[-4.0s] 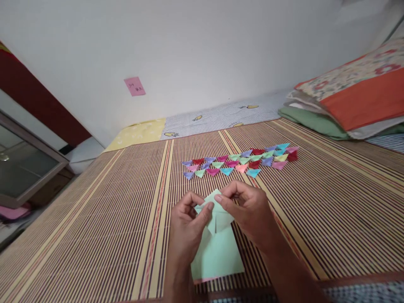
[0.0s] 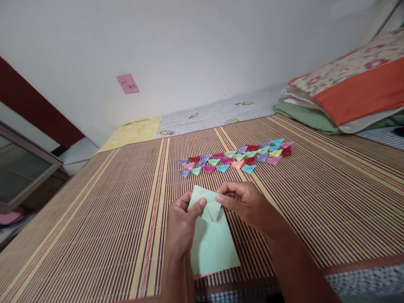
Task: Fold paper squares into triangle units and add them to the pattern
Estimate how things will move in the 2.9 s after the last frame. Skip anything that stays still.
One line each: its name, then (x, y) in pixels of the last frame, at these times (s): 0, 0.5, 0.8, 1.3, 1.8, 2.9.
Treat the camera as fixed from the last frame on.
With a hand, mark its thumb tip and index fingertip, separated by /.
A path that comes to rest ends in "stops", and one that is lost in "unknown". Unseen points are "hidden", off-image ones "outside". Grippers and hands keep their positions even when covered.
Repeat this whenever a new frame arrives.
light green folded paper: (206, 205) (208, 207) (212, 213) (217, 214) (211, 207) (207, 189)
left hand: (207, 198)/(206, 201) (210, 201)/(206, 207) (218, 205)/(209, 214) (223, 211)/(216, 216) (212, 201)/(209, 203) (205, 191)/(201, 191)
right hand: (215, 197)/(217, 205) (217, 197)/(220, 210) (209, 201)/(211, 203) (214, 192)/(220, 205) (211, 203)/(219, 213) (204, 194)/(203, 185)

